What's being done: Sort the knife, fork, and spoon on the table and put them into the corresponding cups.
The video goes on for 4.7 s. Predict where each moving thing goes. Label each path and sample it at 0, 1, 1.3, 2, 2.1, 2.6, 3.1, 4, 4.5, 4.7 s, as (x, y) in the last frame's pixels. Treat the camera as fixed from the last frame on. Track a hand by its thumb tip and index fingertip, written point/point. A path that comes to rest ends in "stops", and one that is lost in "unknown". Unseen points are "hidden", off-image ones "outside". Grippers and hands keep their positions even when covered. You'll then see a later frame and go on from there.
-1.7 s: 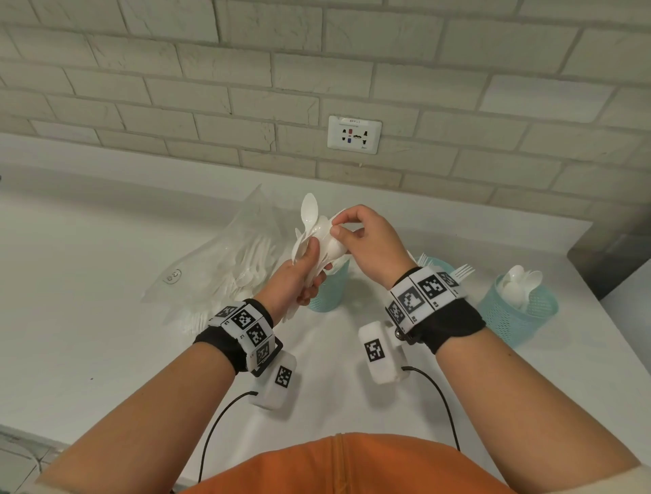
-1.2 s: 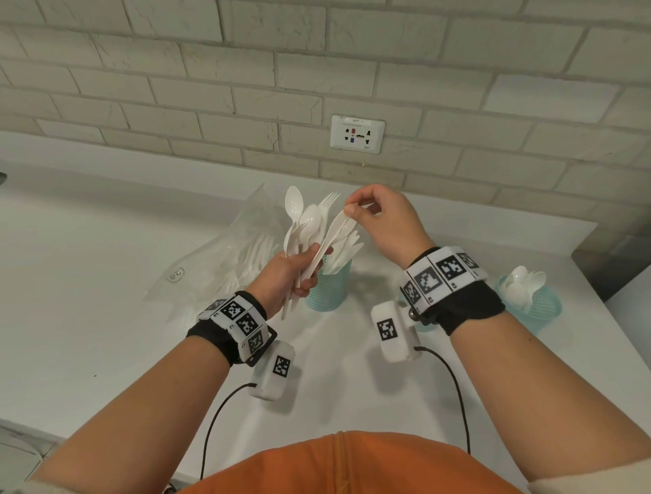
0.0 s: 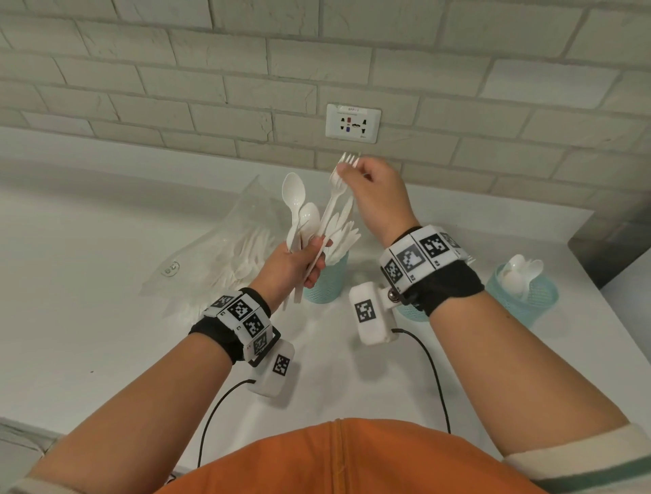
bunch of white plastic cutlery: (302, 226) (310, 251) (326, 229) (372, 220) (380, 219) (402, 224) (434, 243) (539, 234) (564, 261) (559, 270)
white plastic fork: (334, 199) (340, 226) (360, 221) (488, 201) (475, 226) (478, 240) hidden hidden hidden hidden
white plastic fork: hidden hidden (336, 226) (453, 235) (450, 255) hidden hidden hidden hidden hidden
left hand: (320, 236)/(330, 247) (334, 250)/(345, 259) (342, 225)/(343, 249) (382, 228)/(383, 241) (390, 232)/(394, 241) (403, 245)/(410, 231) (421, 255)/(427, 247) (568, 240)/(545, 269) (536, 308)/(518, 286) (541, 307)/(519, 290)
right hand: (340, 163)/(344, 183) (326, 237)/(320, 226) (341, 221)/(350, 219) (467, 196)/(472, 194) (460, 224)/(458, 220) (508, 190)/(483, 195) (478, 210)/(467, 194) (512, 273)/(506, 276) (534, 277)/(539, 291) (536, 287)/(551, 298)

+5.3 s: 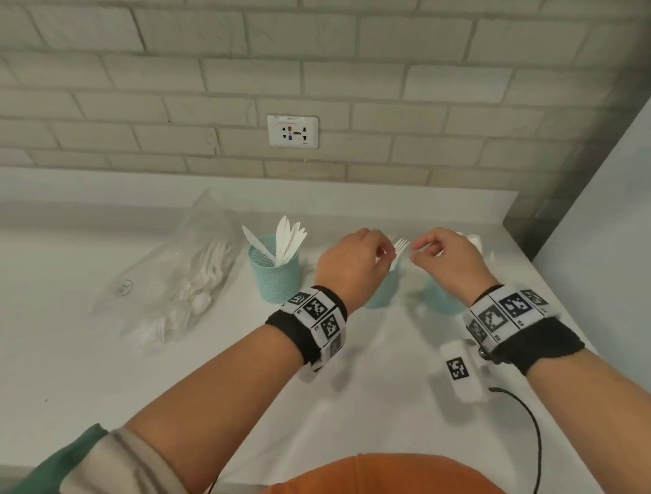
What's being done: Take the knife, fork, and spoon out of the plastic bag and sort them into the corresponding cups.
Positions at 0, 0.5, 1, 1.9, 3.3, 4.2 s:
clear plastic cutlery bag: (175, 280) (175, 280) (132, 334) (296, 321) (309, 337) (319, 347)
left hand: (392, 250)/(391, 249) (142, 274)/(130, 251) (28, 338)/(70, 325) (229, 269)/(215, 273) (233, 265)/(203, 261) (282, 334)/(256, 321)
right hand: (412, 255)/(411, 247) (202, 282)/(191, 282) (158, 299)/(135, 272) (338, 280)/(330, 266) (377, 295)/(378, 295) (346, 348)/(375, 321)

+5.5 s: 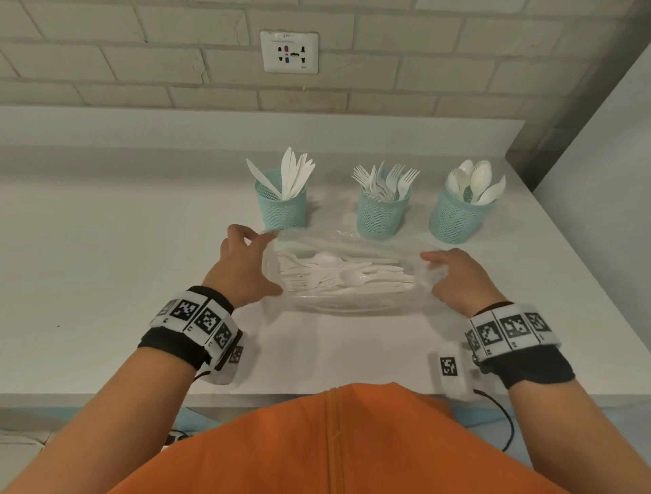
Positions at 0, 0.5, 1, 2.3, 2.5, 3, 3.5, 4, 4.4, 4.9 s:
clear plastic cutlery bag: (348, 277) (346, 283) (343, 290) (336, 290) stops
bunch of white plastic cutlery: hidden (332, 282) (320, 286) (334, 202) (330, 209) (324, 223) (284, 254) (296, 241) (295, 249) (303, 247)
left hand: (283, 289)/(275, 230) (290, 312)/(283, 236) (288, 291)/(282, 236) (353, 271)/(340, 219) (345, 261)/(334, 229) (326, 266)/(321, 233) (319, 271)/(312, 253) (322, 258)/(315, 255) (320, 275)/(314, 261) (318, 262)/(314, 233)
right hand: (441, 286)/(422, 254) (358, 308)/(354, 270) (338, 310)/(337, 275) (311, 221)/(296, 211) (307, 225)/(302, 218) (307, 190)/(345, 133) (265, 236)/(273, 236) (300, 208)/(286, 202) (300, 245)/(287, 209) (305, 229)/(291, 221)

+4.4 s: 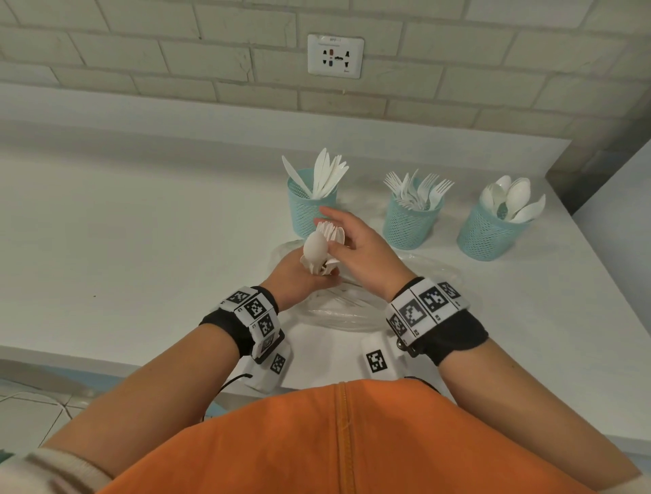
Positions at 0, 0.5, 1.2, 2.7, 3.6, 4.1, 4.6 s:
bunch of white plastic cutlery: (321, 247) (330, 247) (354, 215) (294, 160) (305, 162) (309, 163) (296, 163)
left hand: (343, 277)/(338, 262) (342, 263)/(341, 235) (363, 245)/(351, 206) (293, 177)/(278, 150) (303, 189)/(291, 157) (307, 193)/(296, 158) (312, 181)/(296, 163)
right hand: (327, 244)/(318, 208) (335, 228)/(321, 219) (362, 165)/(350, 158) (329, 113)/(325, 111) (305, 153)/(306, 129) (297, 137)/(301, 137) (291, 130)/(291, 135)

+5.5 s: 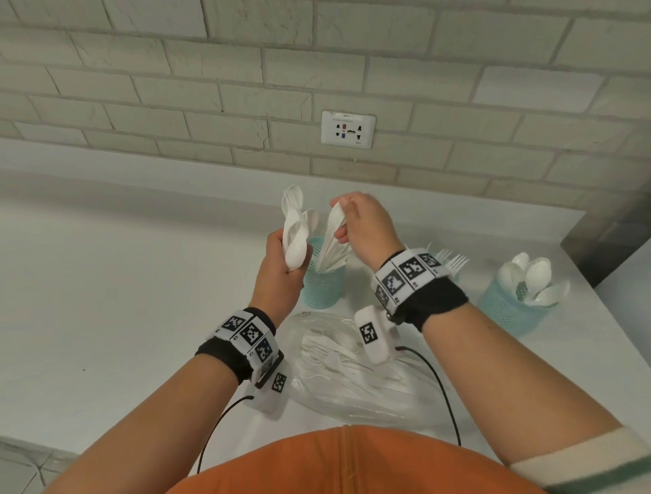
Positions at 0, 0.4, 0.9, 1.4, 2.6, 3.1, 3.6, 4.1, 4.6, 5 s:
bunch of white plastic cutlery: (295, 232) (308, 230) (326, 231) (353, 240) (389, 232) (399, 235) (383, 236) (392, 243) (403, 259) (411, 241)
white plastic fork: hidden hidden (383, 177) (500, 146) (453, 250) hidden hidden hidden hidden hidden
white plastic fork: hidden hidden hidden hidden (402, 236) (423, 240) (450, 266) hidden hidden hidden
left hand: (309, 248)/(296, 234) (317, 252)/(304, 226) (326, 258)/(317, 226) (354, 264)/(354, 234) (395, 234)/(416, 243) (407, 245)/(411, 257) (396, 253)/(393, 248) (400, 260)/(401, 252) (403, 272)/(398, 252) (427, 242)/(417, 239)
right hand: (343, 202)/(332, 204) (314, 221)/(325, 218) (352, 167)/(368, 160) (459, 138)/(472, 129) (447, 247)/(444, 236) (443, 221)/(448, 212) (466, 250)/(463, 247) (452, 242)/(442, 245) (427, 221)/(419, 201) (452, 240)/(444, 206)

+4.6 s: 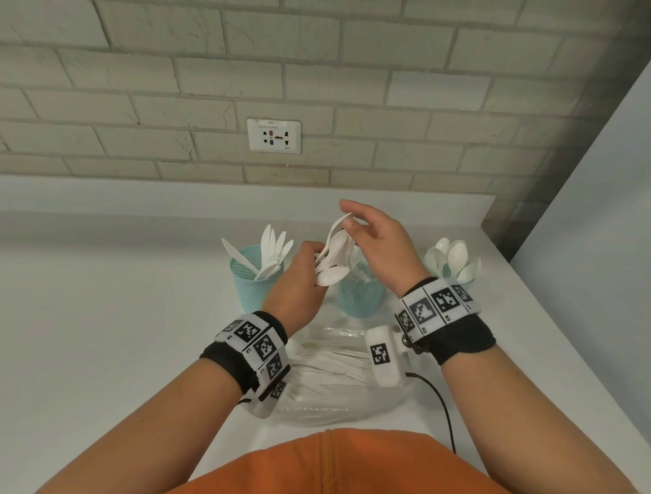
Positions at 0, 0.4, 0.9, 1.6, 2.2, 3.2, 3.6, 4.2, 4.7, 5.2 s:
clear plastic cutlery bag: (336, 375) (336, 375) (336, 375) (336, 375) (336, 375) (326, 370) (327, 362) (346, 374) stops
bunch of white plastic cutlery: (332, 257) (337, 238) (468, 228) (476, 251) hidden hidden hidden hidden hidden hidden
bunch of white plastic cutlery: hidden hidden hidden hidden hidden (312, 354) (319, 347) (329, 339) (326, 342) (338, 334)
left hand: (334, 269)/(328, 251) (351, 238)/(343, 236) (488, 234)/(467, 245) (459, 277)/(439, 263) (375, 315)/(373, 313) (275, 393)/(281, 318) (272, 381)/(261, 314) (285, 341)/(283, 322) (308, 335)/(296, 321) (281, 319)/(289, 313)
right hand: (347, 218)/(339, 200) (371, 233)/(360, 202) (447, 259)/(434, 256) (456, 269)/(461, 274) (407, 276)/(399, 271) (327, 381)/(334, 348) (345, 367)/(343, 326) (347, 367)/(345, 356) (328, 367)/(334, 342) (344, 353)/(357, 355)

